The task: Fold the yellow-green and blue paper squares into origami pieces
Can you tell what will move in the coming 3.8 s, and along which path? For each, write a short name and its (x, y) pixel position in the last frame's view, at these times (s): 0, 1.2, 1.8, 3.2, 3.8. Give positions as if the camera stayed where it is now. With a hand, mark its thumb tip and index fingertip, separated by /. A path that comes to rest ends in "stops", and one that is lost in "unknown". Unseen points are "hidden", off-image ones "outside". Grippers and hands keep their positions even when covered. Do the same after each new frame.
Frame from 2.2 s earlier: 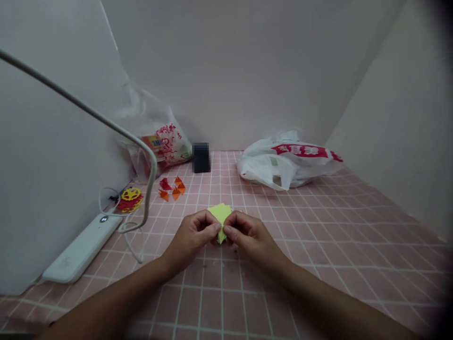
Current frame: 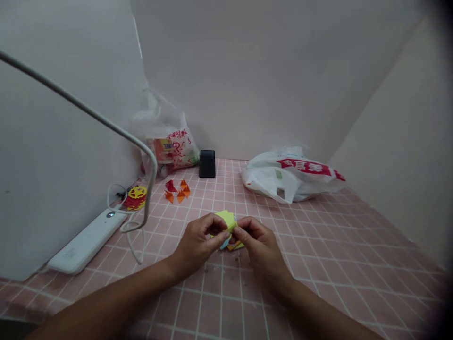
small yellow-green origami paper: (231, 227) (229, 229) (229, 233) (226, 235) (224, 234)
right hand: (233, 226)/(235, 233) (229, 233)/(232, 237) (227, 235)/(228, 241) (227, 233)/(230, 245) (227, 234)/(228, 246)

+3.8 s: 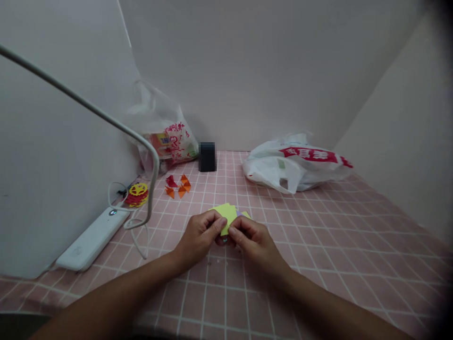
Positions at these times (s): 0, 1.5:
right hand: (228, 228)/(230, 240) (231, 227)/(227, 224)

